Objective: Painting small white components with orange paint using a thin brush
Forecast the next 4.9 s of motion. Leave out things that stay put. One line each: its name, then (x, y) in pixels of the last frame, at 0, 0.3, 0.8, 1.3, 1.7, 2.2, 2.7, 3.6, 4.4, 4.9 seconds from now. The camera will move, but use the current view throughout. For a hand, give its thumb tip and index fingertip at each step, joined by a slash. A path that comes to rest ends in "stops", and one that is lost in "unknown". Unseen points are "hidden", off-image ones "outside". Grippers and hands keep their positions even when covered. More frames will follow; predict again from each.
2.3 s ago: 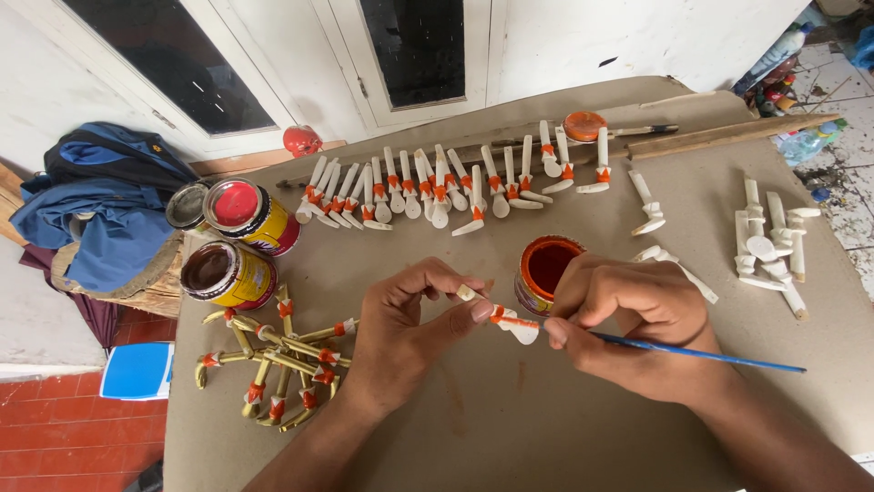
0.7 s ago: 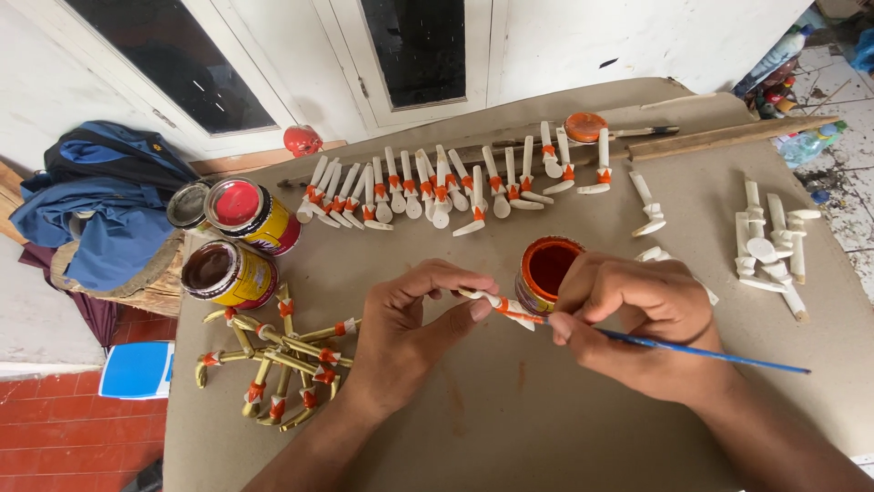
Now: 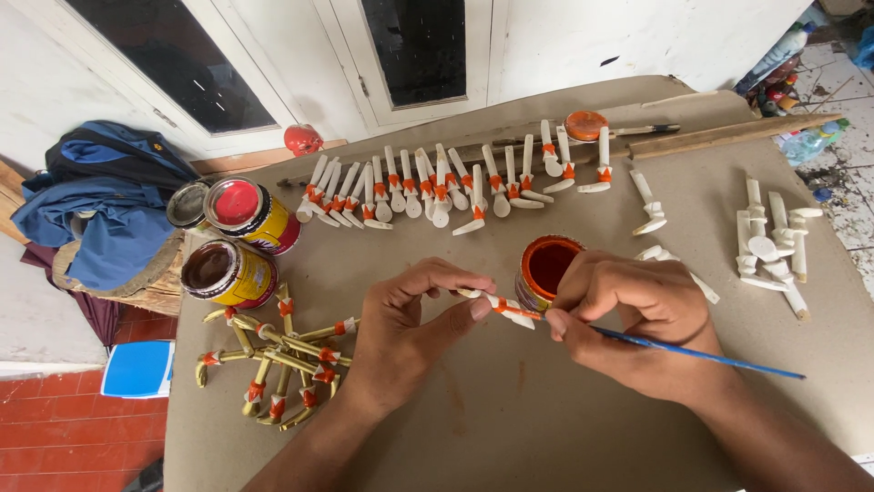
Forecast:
thin blue paintbrush: (650, 344) (650, 346) (654, 342) (648, 353) (648, 353) (647, 346) (653, 353) (717, 234) (683, 279) (635, 297)
small white component with orange band: (500, 306) (499, 306) (502, 307) (502, 305) (501, 306) (501, 306) (497, 304) (480, 287) (485, 306) (491, 308)
left hand: (490, 305)/(491, 285) (490, 305)/(490, 286) (494, 305)/(491, 288) (493, 307)/(486, 290) (493, 307)/(479, 299) (494, 307)/(477, 300) (492, 307)/(465, 307) (472, 278)/(463, 268) (481, 283)/(472, 267) (486, 287)/(476, 274)
right hand: (545, 315)/(593, 332) (543, 318)/(593, 332) (548, 308)/(590, 328) (541, 323)/(595, 337) (541, 326)/(592, 339) (543, 314)/(590, 333) (543, 329)/(592, 339) (633, 240)/(595, 237) (594, 291)/(611, 283) (552, 303)/(579, 301)

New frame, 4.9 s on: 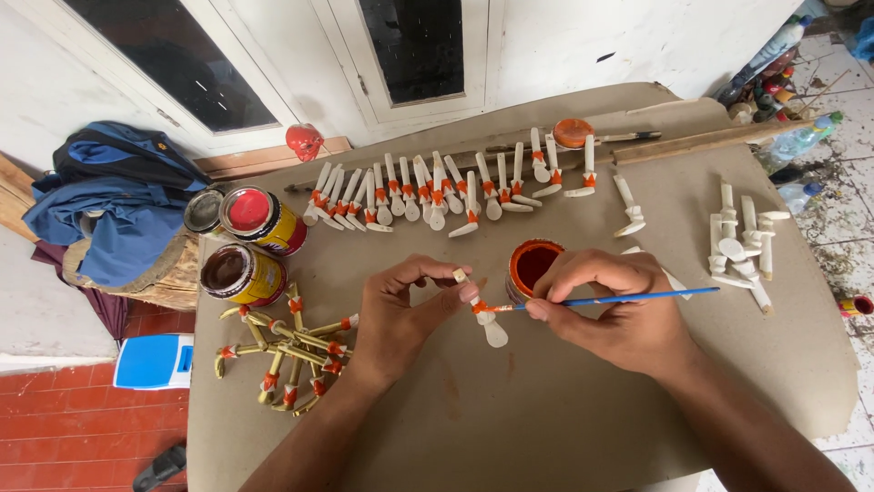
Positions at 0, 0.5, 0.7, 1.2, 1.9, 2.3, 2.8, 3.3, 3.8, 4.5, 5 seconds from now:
left hand: (476, 290)/(467, 277) (478, 291)/(470, 276) (476, 290)/(468, 276) (476, 290)/(468, 275) (475, 290)/(469, 276) (476, 288)/(471, 271) (476, 287)/(475, 269) (475, 289)/(478, 268) stops

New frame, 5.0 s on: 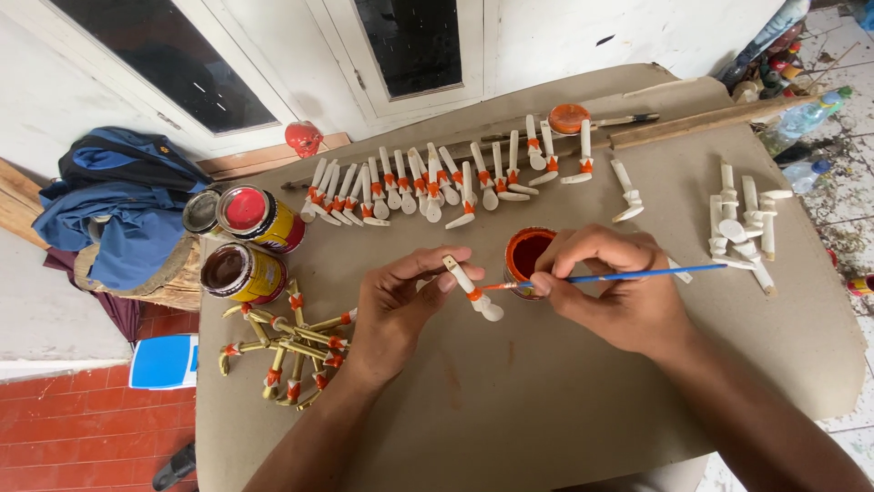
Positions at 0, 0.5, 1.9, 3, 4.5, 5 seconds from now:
thin blue paintbrush: (604, 277) (604, 284) (651, 254) (569, 243) (667, 214) (657, 225)
left hand: (457, 278)/(473, 252) (461, 279)/(474, 255) (458, 271)/(461, 254) (456, 268)/(452, 256) (452, 268)/(450, 266) (454, 269)/(449, 265)
right hand: (535, 280)/(558, 282) (532, 287)/(555, 289) (571, 252)/(591, 251) (531, 238)/(553, 256) (604, 206)/(597, 223) (631, 223)/(601, 233)

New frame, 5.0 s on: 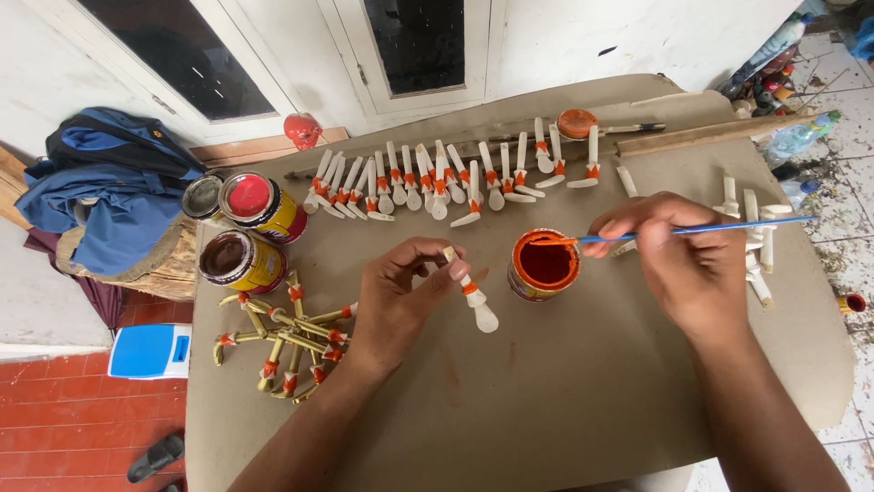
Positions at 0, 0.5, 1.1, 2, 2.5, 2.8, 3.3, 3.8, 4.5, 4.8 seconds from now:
thin blue paintbrush: (672, 231) (622, 309) (614, 315) (617, 312) (633, 309) (619, 316) (634, 309) (618, 316) (633, 309) (621, 317)
left hand: (464, 266)/(459, 262) (475, 274)/(461, 274) (476, 274)/(466, 267) (475, 273)/(476, 256) (471, 270)/(478, 249) (469, 272)/(480, 247) (464, 275)/(486, 246) (462, 278)/(485, 250) (465, 274)/(463, 257) (475, 282)/(452, 270)
right hand: (647, 227)/(614, 236) (536, 314)/(569, 312) (527, 313)/(550, 319) (532, 308)/(551, 315) (542, 302)/(568, 309) (532, 306)/(554, 312) (542, 300)/(566, 306) (533, 307)/(554, 315) (542, 298)/(561, 305) (535, 305)/(557, 314)

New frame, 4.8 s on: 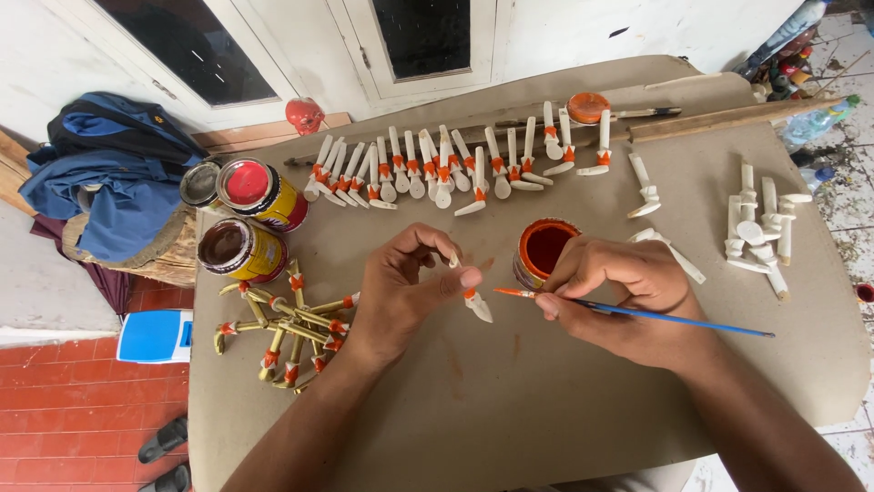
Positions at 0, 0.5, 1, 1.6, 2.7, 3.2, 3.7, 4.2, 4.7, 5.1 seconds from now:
thin blue paintbrush: (634, 313) (623, 324) (620, 326) (614, 330) (611, 330) (615, 333) (616, 337) (613, 334) (617, 338) (620, 339)
left hand: (479, 275)/(456, 262) (485, 273)/(472, 263) stops
right hand: (543, 299)/(565, 309) (530, 314)/(546, 314) (529, 321)/(547, 322) (526, 322)/(543, 329) (523, 321)/(539, 329) (525, 321)/(541, 331) (524, 324)/(545, 335) stops

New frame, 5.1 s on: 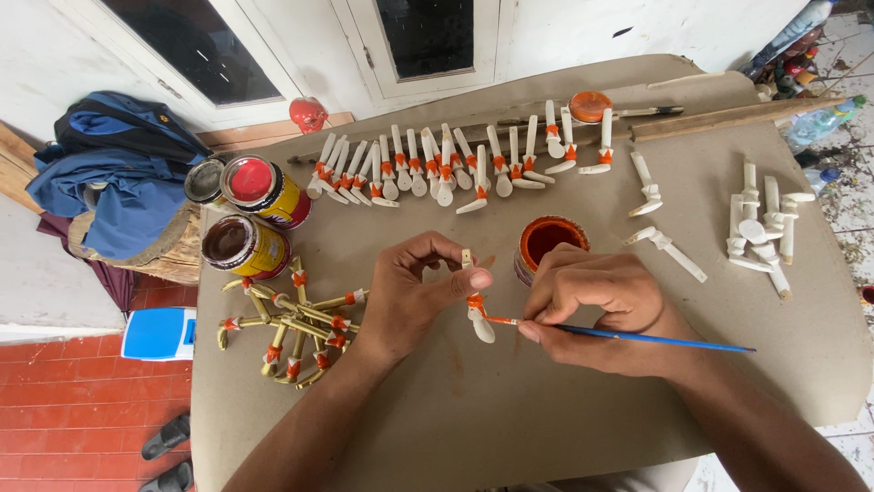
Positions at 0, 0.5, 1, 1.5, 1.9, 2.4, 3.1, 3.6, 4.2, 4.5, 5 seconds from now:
right hand: (522, 324)/(543, 335) (526, 317)/(542, 331) (523, 317)/(542, 330) (526, 316)/(543, 331) (533, 310)/(549, 319) (526, 319)/(547, 332) (531, 308)/(547, 321) (531, 306)/(550, 317) (517, 315)/(535, 331) (517, 317)/(537, 330) (521, 331)/(539, 343)

